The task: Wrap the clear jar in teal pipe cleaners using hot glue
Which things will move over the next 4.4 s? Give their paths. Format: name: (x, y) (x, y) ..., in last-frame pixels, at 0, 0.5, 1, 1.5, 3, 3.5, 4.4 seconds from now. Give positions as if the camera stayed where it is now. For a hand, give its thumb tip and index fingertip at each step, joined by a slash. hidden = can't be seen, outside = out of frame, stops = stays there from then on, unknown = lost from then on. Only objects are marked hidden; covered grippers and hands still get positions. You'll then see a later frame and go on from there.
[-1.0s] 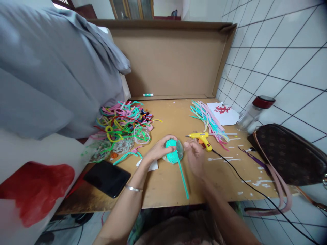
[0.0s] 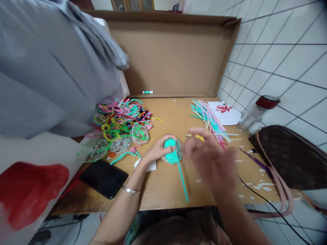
right hand: (228, 148)/(186, 146) (182, 142)/(173, 139) (180, 143)/(170, 142) (181, 141)/(171, 139) (178, 141)/(172, 140) stops

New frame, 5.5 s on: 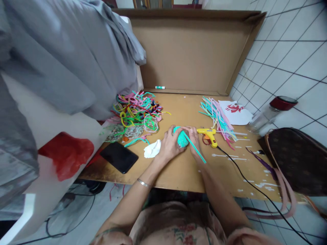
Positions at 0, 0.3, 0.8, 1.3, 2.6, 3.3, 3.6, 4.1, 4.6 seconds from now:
teal pipe cleaner: (194, 146) (187, 138) (183, 133) (197, 136) (186, 139) (182, 134) stops
left hand: (184, 148)/(183, 129) (183, 148)/(182, 127) (180, 146)/(182, 127) (179, 148)/(184, 129) (181, 142)/(183, 128) (181, 135)/(179, 125) (182, 141)/(180, 125) stops
right hand: (191, 129)/(182, 129) (197, 128)/(188, 126) (190, 133)/(189, 127) (188, 132)/(184, 131) (188, 135)/(185, 132) (187, 140)/(183, 141) (187, 141)/(184, 141) (202, 134)/(199, 132) (204, 135)/(212, 136)

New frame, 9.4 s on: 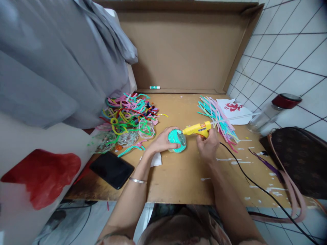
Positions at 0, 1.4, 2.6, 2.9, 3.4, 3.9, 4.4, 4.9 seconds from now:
teal pipe cleaner: hidden hidden (194, 142) (192, 144) (191, 145) (190, 146) stops
yellow hot glue gun: (199, 129) (201, 134) (207, 136) stops
left hand: (178, 146)/(178, 129) (179, 147)/(179, 130) (177, 146)/(179, 130) (177, 146)/(179, 129) (177, 146)/(179, 130) (177, 147)/(179, 130) (177, 139)/(178, 130) (177, 139)/(178, 130)
right hand: (201, 136)/(203, 132) (201, 133)/(204, 129) (185, 140)/(185, 142) (185, 142)/(184, 144) (184, 144)/(183, 146) stops

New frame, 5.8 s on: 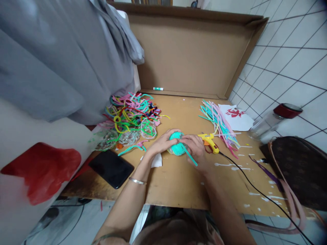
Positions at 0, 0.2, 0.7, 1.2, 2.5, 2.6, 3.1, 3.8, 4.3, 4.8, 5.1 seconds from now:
right hand: (185, 146)/(178, 142) (188, 142)/(181, 134) (186, 141)/(179, 134) (186, 142)/(178, 135) (185, 140)/(178, 138) (187, 139)/(179, 139) (187, 140)/(179, 140) (193, 138)/(185, 137) (188, 144)/(184, 142) (185, 145)/(182, 144) (186, 146)/(181, 146)

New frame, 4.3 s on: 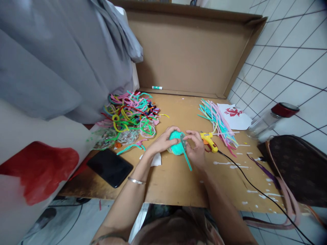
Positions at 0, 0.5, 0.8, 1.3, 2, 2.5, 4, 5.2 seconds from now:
teal pipe cleaner: (186, 157) (186, 157) (186, 157) (188, 151) (187, 142) (183, 135) (191, 145) (181, 140)
left hand: (178, 141)/(180, 133) (179, 141)/(180, 136) (179, 141)/(180, 137) (177, 142)/(181, 134) (180, 146)/(178, 130) (182, 150)/(176, 127) (179, 156)/(183, 136) (181, 151)/(182, 134)

